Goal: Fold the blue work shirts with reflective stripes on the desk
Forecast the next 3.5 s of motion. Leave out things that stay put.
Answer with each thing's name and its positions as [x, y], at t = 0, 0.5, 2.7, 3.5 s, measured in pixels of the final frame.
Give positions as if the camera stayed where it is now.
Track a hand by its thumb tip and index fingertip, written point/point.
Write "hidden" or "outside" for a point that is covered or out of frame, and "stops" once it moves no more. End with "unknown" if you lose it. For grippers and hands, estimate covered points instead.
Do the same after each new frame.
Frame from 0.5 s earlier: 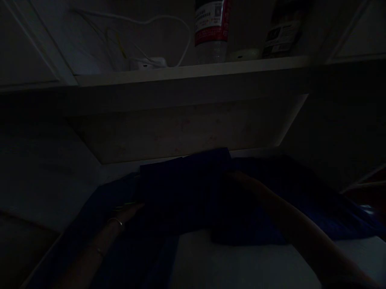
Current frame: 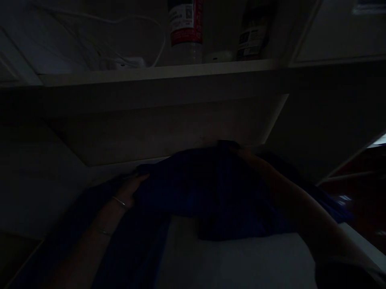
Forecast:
navy work shirt with wide reflective stripes: [193, 183] [254, 196] [278, 200] [278, 200]
blue work shirt with thin reflective stripes: [115, 245] [115, 245] [181, 281] [194, 270]
left hand: [153, 173]/[151, 171] [200, 201]/[195, 197] [202, 277]/[201, 258] [165, 251]/[161, 234]
right hand: [229, 149]/[230, 148] [293, 163]/[304, 156] [239, 172]/[243, 166] [217, 196]/[213, 190]

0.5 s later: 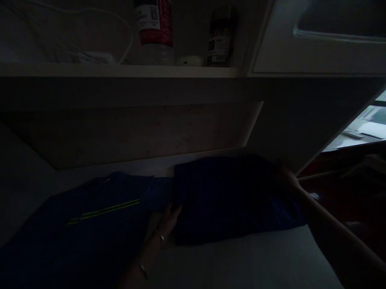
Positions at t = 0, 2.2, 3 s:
navy work shirt with wide reflective stripes: [229, 197] [248, 200] [248, 200]
blue work shirt with thin reflective stripes: [84, 241] [153, 286] [165, 276]
left hand: [180, 204]/[176, 200] [172, 284]/[175, 263] [138, 260]/[136, 242]
right hand: [266, 165]/[276, 158] [218, 174]/[223, 167] [197, 198]/[195, 192]

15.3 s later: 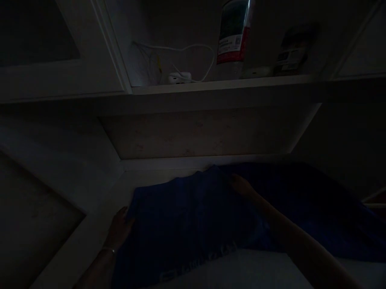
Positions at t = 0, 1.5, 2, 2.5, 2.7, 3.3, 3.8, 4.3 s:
blue work shirt with thin reflective stripes: [190, 221] [276, 207] [272, 208] [272, 207] [271, 206] [270, 209] [276, 209] [276, 209]
left hand: [135, 213]/[129, 207] [223, 206]/[212, 196] [213, 182]/[216, 186] [217, 180]/[212, 168] [232, 183]/[230, 174] [254, 221]/[249, 201] [254, 241]/[247, 218] [165, 245]/[167, 238]

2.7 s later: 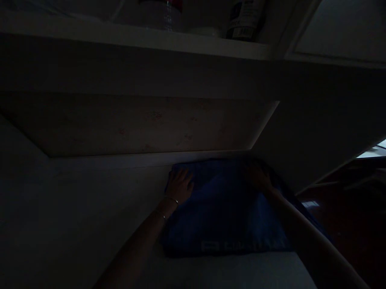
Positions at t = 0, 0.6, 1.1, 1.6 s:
left hand: [190, 186]/[191, 175] [205, 230]/[204, 205] [201, 254]/[199, 225] [83, 284]/[92, 269]
right hand: [246, 173]/[244, 166] [244, 177]/[251, 169] [248, 212]/[248, 201] [190, 268]/[184, 250]

